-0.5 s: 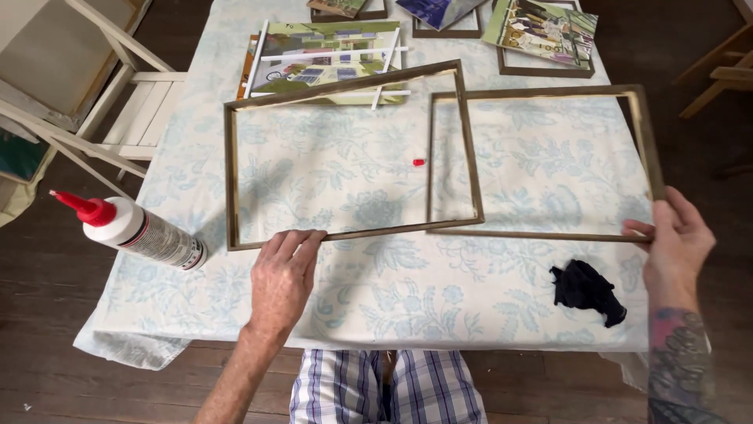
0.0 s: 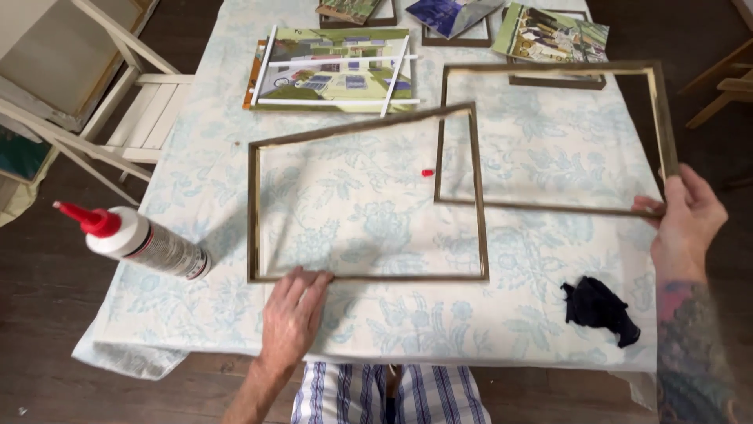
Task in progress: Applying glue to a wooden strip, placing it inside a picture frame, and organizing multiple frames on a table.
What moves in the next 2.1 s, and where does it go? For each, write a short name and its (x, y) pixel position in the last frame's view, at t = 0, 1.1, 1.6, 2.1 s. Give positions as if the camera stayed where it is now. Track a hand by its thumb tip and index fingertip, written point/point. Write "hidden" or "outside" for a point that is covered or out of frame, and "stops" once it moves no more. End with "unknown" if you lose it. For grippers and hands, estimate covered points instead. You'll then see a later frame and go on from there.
brown wooden picture frame: (367, 200) (473, 139) (561, 127) (559, 138)
brown wooden picture frame: (553, 138) hidden hidden (579, 220)
small red glue cap: (427, 173) (427, 173) (427, 173) (335, 141)
left hand: (322, 288)/(324, 273) (425, 221)/(437, 211) (528, 174)/(534, 165) (342, 158)/(345, 160)

